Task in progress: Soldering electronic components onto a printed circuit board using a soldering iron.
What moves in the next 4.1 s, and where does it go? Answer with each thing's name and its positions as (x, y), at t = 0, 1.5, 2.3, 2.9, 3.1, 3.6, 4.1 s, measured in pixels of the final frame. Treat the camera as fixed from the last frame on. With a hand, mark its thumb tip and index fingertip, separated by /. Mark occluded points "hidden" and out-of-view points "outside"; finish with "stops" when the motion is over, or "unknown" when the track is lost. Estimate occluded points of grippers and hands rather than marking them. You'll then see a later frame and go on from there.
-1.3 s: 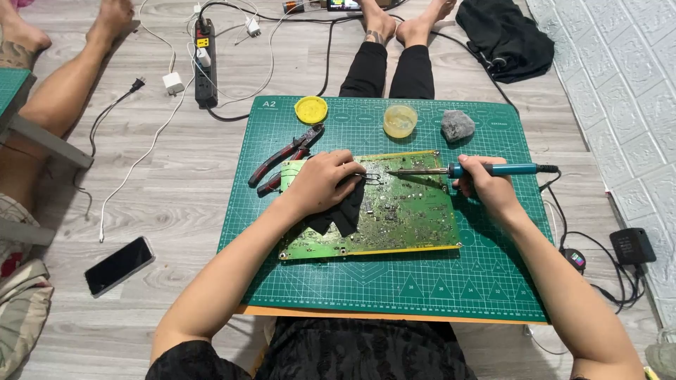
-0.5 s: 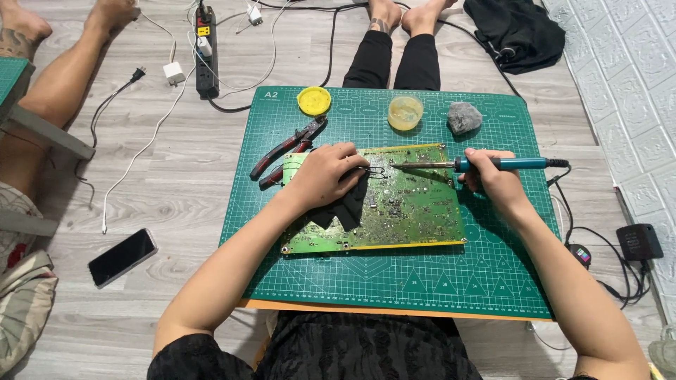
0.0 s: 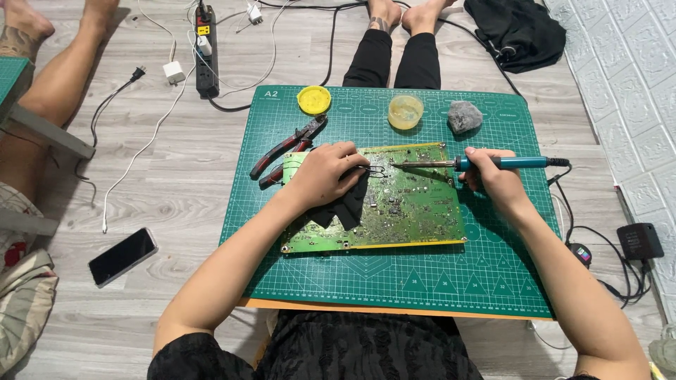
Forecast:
right hand: (468, 147)/(461, 172) (467, 147)/(463, 175) (473, 149)/(469, 179) (469, 150)/(469, 184) stops

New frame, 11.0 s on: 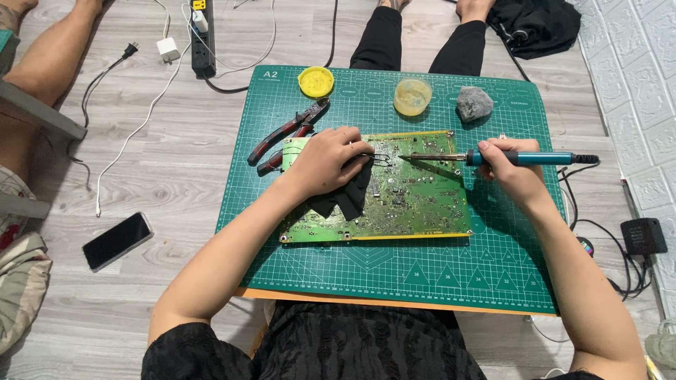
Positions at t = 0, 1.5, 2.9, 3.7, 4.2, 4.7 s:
right hand: (480, 139)/(482, 175) (482, 138)/(480, 177) (487, 132)/(474, 160) (473, 146)/(464, 167) (477, 134)/(471, 162) (472, 140)/(479, 173)

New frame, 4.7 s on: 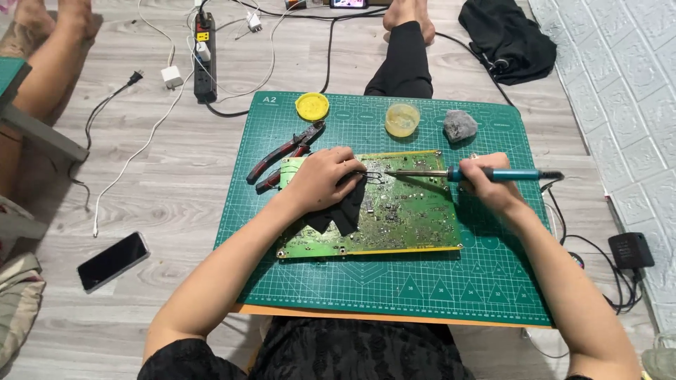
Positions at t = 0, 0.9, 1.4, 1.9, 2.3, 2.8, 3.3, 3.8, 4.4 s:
teal-handled soldering iron: (472, 174) (473, 186) (479, 187) (475, 185) (476, 185) (473, 184) stops
right hand: (460, 160)/(468, 190) (455, 179)/(478, 202) (460, 180)/(483, 203) (456, 180)/(478, 204) (455, 177)/(477, 202) (454, 177)/(470, 201) stops

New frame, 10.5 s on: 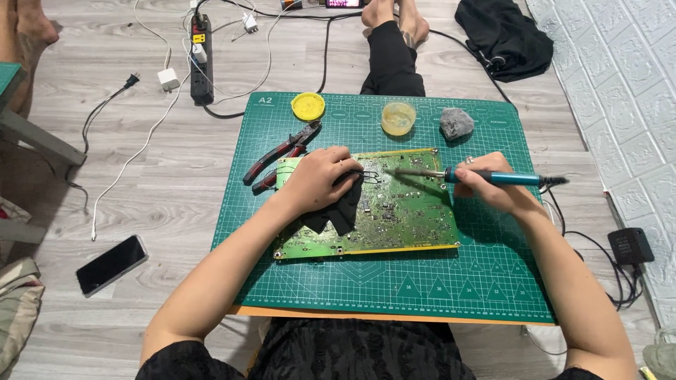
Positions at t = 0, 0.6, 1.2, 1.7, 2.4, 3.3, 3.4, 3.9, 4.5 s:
teal-handled soldering iron: (472, 176) (470, 175) (473, 177) (470, 178) (459, 182) (459, 188) (463, 190) (468, 182) (468, 174)
right hand: (456, 171)/(468, 200) (455, 167)/(467, 196) (457, 170)/(469, 198) (451, 171)/(464, 199) (437, 175)/(461, 198) (439, 180)/(463, 199) (443, 179)/(467, 202) (453, 169)/(464, 197) (455, 162)/(459, 193)

